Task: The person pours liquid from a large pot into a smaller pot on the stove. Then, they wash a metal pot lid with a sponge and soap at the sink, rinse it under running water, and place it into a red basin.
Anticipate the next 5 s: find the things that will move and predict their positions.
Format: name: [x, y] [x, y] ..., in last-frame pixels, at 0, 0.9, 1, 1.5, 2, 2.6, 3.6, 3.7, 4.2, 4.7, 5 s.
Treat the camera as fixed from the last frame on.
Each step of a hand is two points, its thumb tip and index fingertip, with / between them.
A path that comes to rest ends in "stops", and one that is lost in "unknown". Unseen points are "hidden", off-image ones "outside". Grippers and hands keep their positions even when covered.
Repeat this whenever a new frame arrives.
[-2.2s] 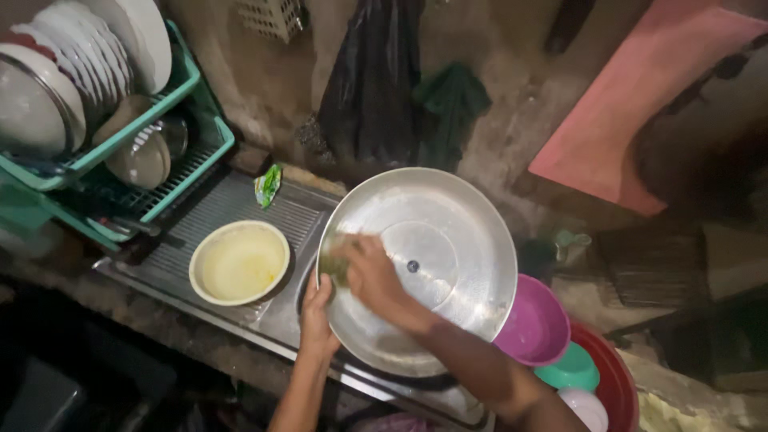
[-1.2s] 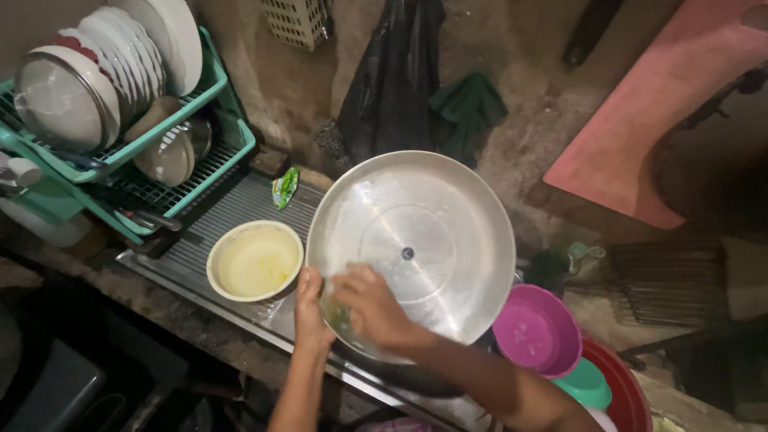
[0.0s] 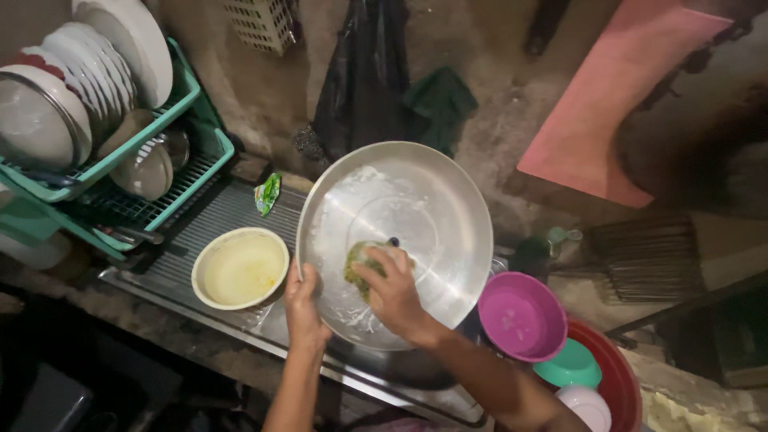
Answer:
round metal pot lid: [394, 245] [383, 229] [381, 229] [380, 232] [382, 223] [379, 222] [369, 224] [372, 223] [383, 254] [396, 283] [380, 281]
green scouring sponge: [367, 265] [337, 294] [347, 310] [368, 325] [370, 308] [375, 311] [386, 308] [372, 311] [426, 307] [357, 284] [411, 268]
left hand: [309, 268]/[311, 250] [312, 269]/[301, 247] [307, 266]/[299, 247] [302, 262]/[296, 245] [348, 284]/[324, 263] [353, 298]/[327, 267] [336, 290]/[313, 259] [353, 294]/[324, 265] [333, 302]/[307, 264] [339, 298]/[326, 277] [324, 302]/[312, 283]
right hand: [374, 283]/[358, 265] [337, 311]/[333, 284] [342, 336]/[339, 299] [379, 339]/[360, 317] [379, 327]/[365, 301] [390, 328]/[370, 303] [400, 324]/[380, 301] [385, 327]/[368, 302] [428, 324]/[417, 304] [363, 308]/[353, 289] [416, 286]/[404, 269]

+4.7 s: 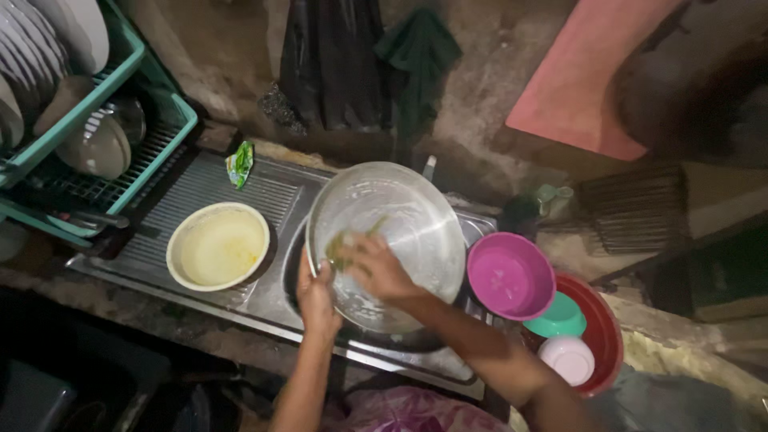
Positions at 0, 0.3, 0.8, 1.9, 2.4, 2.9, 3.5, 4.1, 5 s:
round metal pot lid: [385, 246] [369, 244] [403, 269] [322, 264] [311, 262] [318, 268] [317, 267] [314, 268] [321, 270]
green scouring sponge: [344, 250] [400, 231] [389, 278] [506, 310] stops
left hand: [326, 264]/[312, 242] [312, 268]/[298, 248] [345, 271]/[334, 252] [285, 280]/[261, 264] [277, 270]/[261, 255] [285, 267]/[275, 255] [290, 258]/[284, 234] [313, 261]/[316, 247] [313, 267]/[318, 269]
right hand: [351, 273]/[341, 254] [405, 249]/[393, 231] [387, 280]/[384, 259] [469, 261]/[469, 251] [412, 278]/[409, 278] [420, 285]/[416, 288] [333, 259]/[321, 249] [374, 274]/[373, 269] [336, 276]/[323, 275]

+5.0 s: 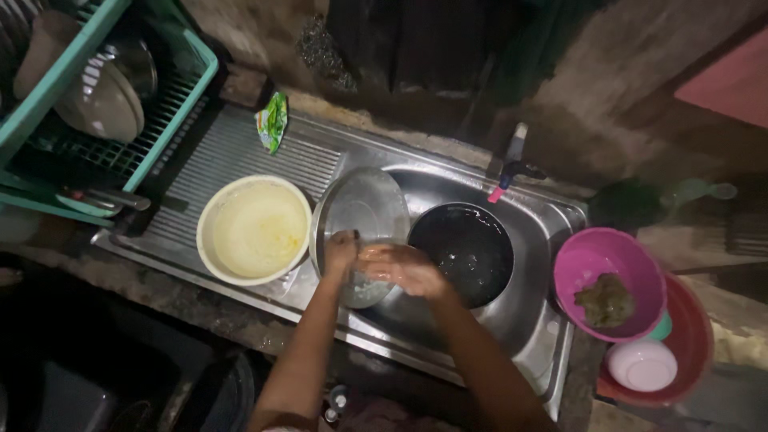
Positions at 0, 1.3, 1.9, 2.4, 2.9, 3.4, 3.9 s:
round metal pot lid: [361, 236] [370, 243] [413, 222] [352, 224] [351, 239] [356, 242] [357, 230]
left hand: [352, 234]/[357, 235] [344, 234]/[334, 224] [318, 239]/[319, 241] [272, 218]/[287, 213] [310, 217]/[319, 223] [324, 217]/[331, 230] [323, 211]/[331, 220]
right hand: [389, 257]/[371, 253] [358, 279]/[365, 258] [487, 232]/[478, 230] [446, 255]/[440, 250] [425, 248]/[413, 244] [449, 249]/[447, 248] [396, 240]/[381, 240]

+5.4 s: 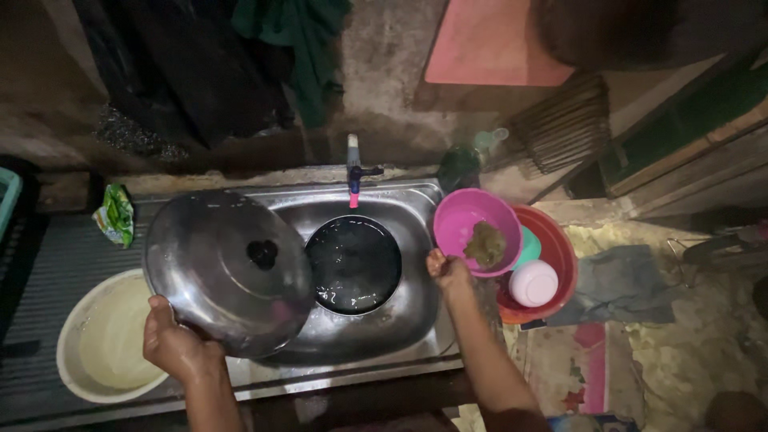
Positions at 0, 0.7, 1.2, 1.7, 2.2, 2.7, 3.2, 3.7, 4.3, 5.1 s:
round metal pot lid: [230, 272] [353, 269] [355, 268] [353, 267] [365, 262] [361, 266] [359, 264] [356, 264] [346, 268] [372, 236]
black faucet handle: [366, 172] [360, 178] [359, 183] [360, 187] [360, 187] [360, 187] [371, 186] stops
left hand: [157, 299]/[173, 292] [276, 292]/[294, 282] [282, 291]/[297, 282] [286, 292]/[300, 284] [300, 281]/[298, 269] [287, 285]/[301, 279] [282, 286]/[296, 279] [280, 286]/[298, 280] [271, 290]/[291, 291] [329, 273]/[315, 267]
right hand: [448, 250]/[436, 245] [372, 180]/[373, 163] [371, 186]/[371, 184] [348, 262]/[350, 244] [357, 255]/[358, 244] [357, 232]/[364, 223] [391, 194]/[387, 184] [384, 192]/[384, 184] [412, 240]/[408, 251] [430, 254]/[420, 253]

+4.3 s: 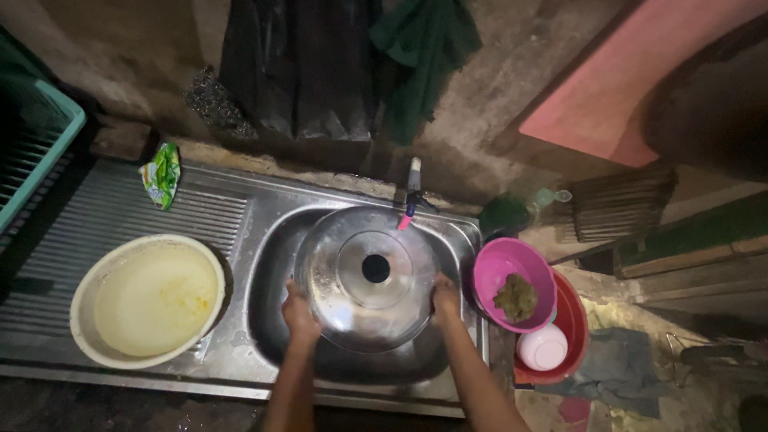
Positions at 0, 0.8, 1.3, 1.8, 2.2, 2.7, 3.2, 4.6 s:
round metal pot lid: [367, 277] [399, 253] [372, 273] [378, 287] [379, 282] [377, 262] [384, 247] [362, 269]
left hand: [287, 281]/[306, 287] [350, 278]/[335, 268] [297, 285]/[318, 287] [302, 291]/[321, 294] [303, 288]/[324, 296] [305, 272]/[319, 269] [334, 253]/[314, 242] [287, 280]/[303, 284]
right hand: [438, 266]/[429, 276] [450, 284]/[440, 281] [449, 267]/[444, 266] [423, 208]/[425, 200] [423, 219]/[433, 207] [447, 261]/[436, 260] [451, 265]/[433, 259] [435, 284]/[418, 279]

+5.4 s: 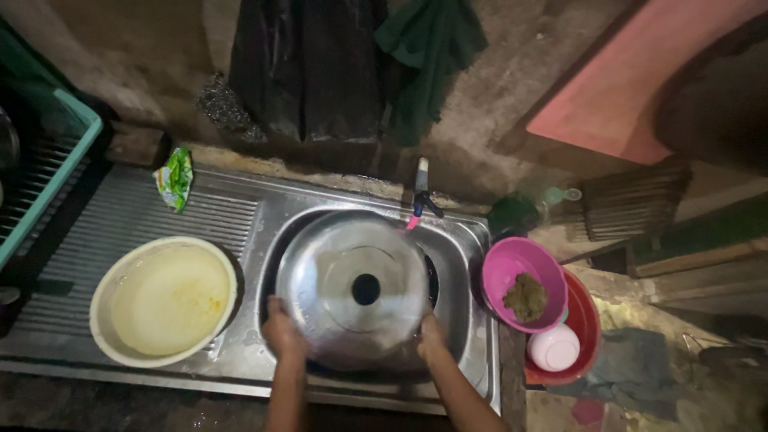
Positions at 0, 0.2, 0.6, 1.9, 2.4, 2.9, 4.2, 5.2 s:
round metal pot lid: [354, 289] [337, 280] [361, 289] [372, 301] [378, 275] [405, 296] [401, 301] [388, 303]
left hand: [272, 296]/[291, 302] [230, 295]/[245, 283] [282, 269]/[279, 259] [310, 285]/[299, 267] [311, 283]/[306, 249] [336, 300]/[333, 281] [331, 310]/[327, 286] [324, 312]/[326, 286]
right hand: [424, 297]/[410, 305] [420, 279]/[404, 291] [442, 256]/[419, 262] [437, 293]/[440, 286] [446, 263]/[446, 258] [469, 268]/[473, 260] [471, 273]/[471, 264] [458, 293]/[454, 266]

